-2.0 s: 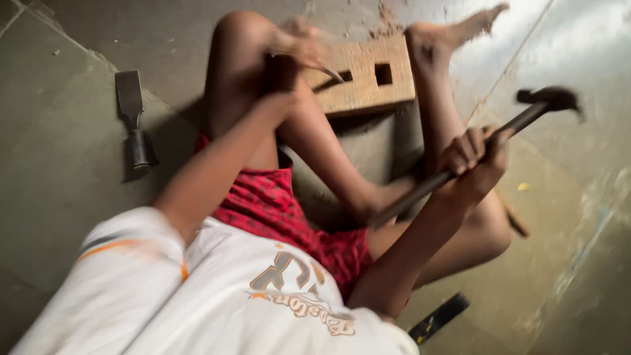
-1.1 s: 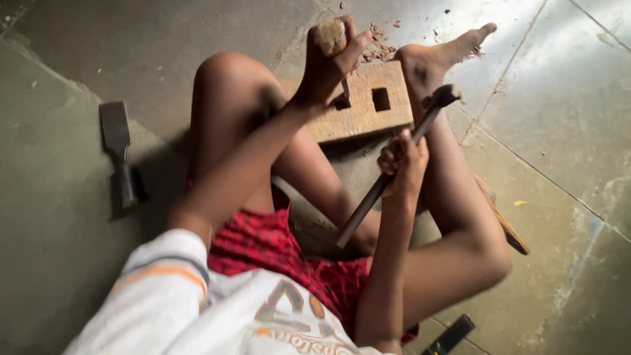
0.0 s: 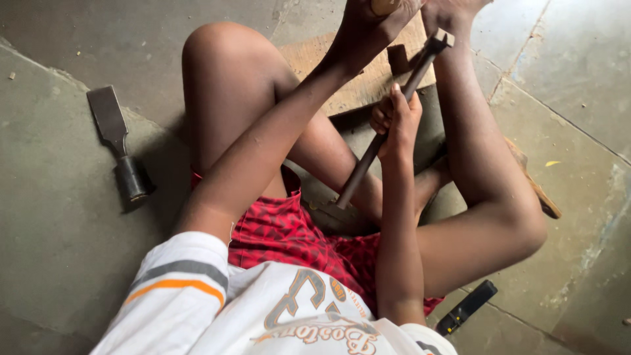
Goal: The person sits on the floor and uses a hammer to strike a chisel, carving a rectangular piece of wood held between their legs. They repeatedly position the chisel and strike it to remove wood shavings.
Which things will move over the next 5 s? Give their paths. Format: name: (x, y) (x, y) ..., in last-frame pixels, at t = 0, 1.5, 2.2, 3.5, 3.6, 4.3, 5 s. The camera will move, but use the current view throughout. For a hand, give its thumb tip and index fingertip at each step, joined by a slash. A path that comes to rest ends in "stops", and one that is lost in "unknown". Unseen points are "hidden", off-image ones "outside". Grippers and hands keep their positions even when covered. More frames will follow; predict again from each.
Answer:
claw hammer: (399, 104) (405, 101) (399, 104) (523, 123) (521, 121) (472, 111) (465, 116)
narrow chisel with wooden handle: (383, 10) hidden (351, 35) hidden hidden (426, 60) (420, 49)
rectangular wooden block with two holes: (357, 69) (357, 69) (357, 69) (335, 50) (337, 60) (371, 86) (371, 86)
left hand: (413, 2)/(411, 8) (431, 12)/(423, 18) outside/(368, 12) (437, 41)/(436, 32) (444, 34)/(443, 25) (462, 65)/(461, 58) (461, 46)/(465, 40)
right hand: (394, 86)/(398, 101) (382, 98)/(384, 104) (383, 98)/(385, 104) (531, 104)/(519, 111) (523, 102)/(516, 108) (464, 98)/(464, 107) (451, 104)/(457, 113)

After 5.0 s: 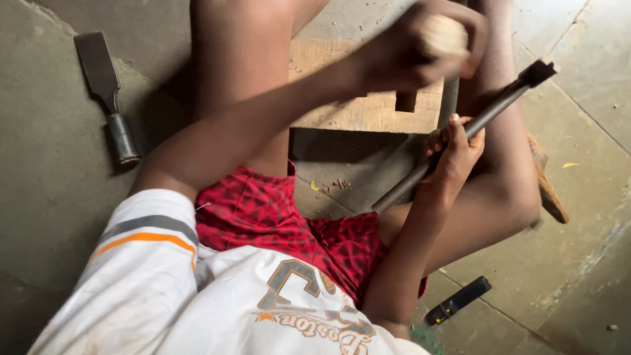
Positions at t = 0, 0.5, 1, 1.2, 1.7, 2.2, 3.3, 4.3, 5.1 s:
claw hammer: (468, 130) (467, 133) (487, 142) (496, 148) (483, 133) (482, 139) (485, 179) (506, 174) outside
narrow chisel with wooden handle: (419, 54) (425, 73) (473, 76) (370, 73) (487, 70) (399, 59) (461, 75) (451, 77) (445, 80)
left hand: (468, 57)/(474, 50) (470, 63)/(476, 37) (485, 78)/(491, 50) (438, 75)/(435, 68) (494, 79)/(504, 76) (428, 63)/(429, 72) (499, 103)/(482, 86) (484, 95)/(476, 75) (468, 107)/(458, 84)
right hand: (454, 115)/(460, 125) (454, 114)/(458, 122) (485, 122)/(473, 131) (493, 127)/(482, 133) (472, 124)/(468, 127) (473, 125)/(470, 129) (480, 196)/(464, 198) (536, 216)/(510, 214) (551, 218)/(521, 216)

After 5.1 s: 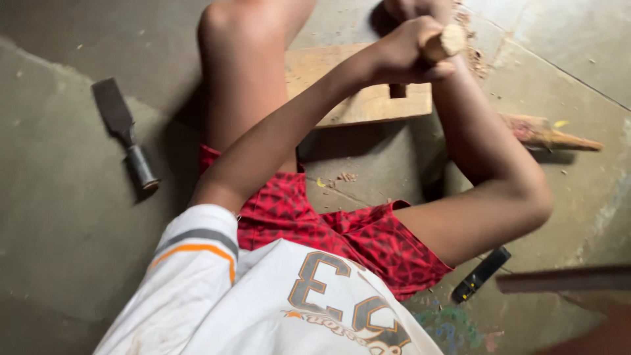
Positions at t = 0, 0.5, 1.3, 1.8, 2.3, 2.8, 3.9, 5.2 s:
claw hammer: (582, 279) (574, 190) (543, 243) (546, 157) (402, 170) (404, 167) (399, 172) (386, 169)
narrow chisel with wooden handle: (429, 51) (408, 57) (414, 59) (423, 52) (403, 54) (309, 55) (412, 48) (305, 34)
left hand: (454, 72)/(442, 53) outside outside outside (439, 34)/(450, 44) outside/(314, 21) (436, 30)/(437, 29) (246, 1)/(279, 25)
right hand: (548, 148)/(521, 155) (621, 156)/(561, 167) (488, 151)/(471, 155) (521, 180)/(492, 181) (412, 161)/(397, 171) (409, 157)/(395, 168) (409, 159)/(395, 170) (385, 156)/(385, 168)

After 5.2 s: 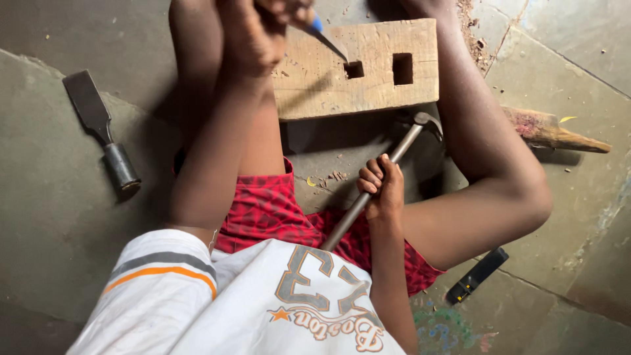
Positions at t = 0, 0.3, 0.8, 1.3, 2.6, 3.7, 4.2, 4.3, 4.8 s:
claw hammer: (386, 168) (383, 174) (384, 173) (388, 178) (508, 130) (519, 119) (580, 141) outside (498, 129)
narrow chisel with wooden handle: (308, 18) (331, 32) (358, 38) (412, 24) outside (403, 0) outside (401, 3) outside
left hand: outside/(279, 6) outside/(316, 20) outside/(392, 14) (452, 28)/outside outside (436, 5)/(412, 12) outside (434, 4)/(415, 0) (447, 4)/outside
right hand: (386, 154)/(386, 167) (387, 154)/(388, 168) (387, 152)/(389, 167) (398, 154)/(391, 165) (504, 159)/(473, 155) (474, 173)/(455, 155) (536, 168)/(516, 165) outside/(611, 178) (479, 154)/(445, 159)

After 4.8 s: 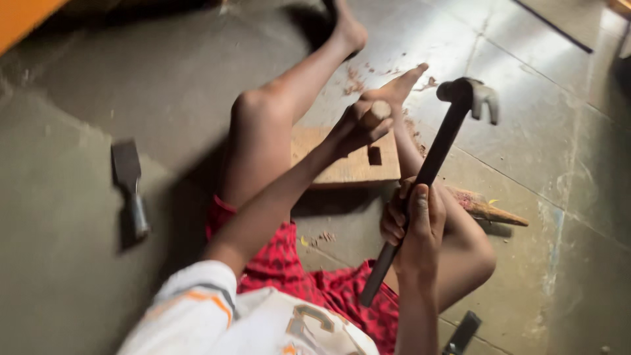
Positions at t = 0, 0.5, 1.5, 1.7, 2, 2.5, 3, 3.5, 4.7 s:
claw hammer: (426, 177) (377, 211) (367, 205) (365, 209) (365, 207) (364, 205) (363, 205) (356, 211) (362, 203)
narrow chisel with wooden handle: (370, 120) (357, 125) (335, 132) (305, 157) (345, 141) (320, 128) (336, 132) (363, 141) (363, 139)
left hand: (387, 125)/(378, 119) (374, 133)/(368, 125) (372, 152)/(367, 152) (310, 143)/(304, 146) (370, 130)/(363, 129) (324, 102)/(317, 121) (361, 123)/(351, 128) (393, 144)/(389, 126) (382, 146)/(370, 129)
right hand: (420, 192)/(403, 199) (370, 207)/(369, 211) (363, 216)/(362, 209) (362, 215)/(361, 209) (361, 214)/(360, 209) (360, 213)/(358, 208) (359, 213)/(357, 207) (343, 222)/(345, 215) (377, 216)/(389, 205)

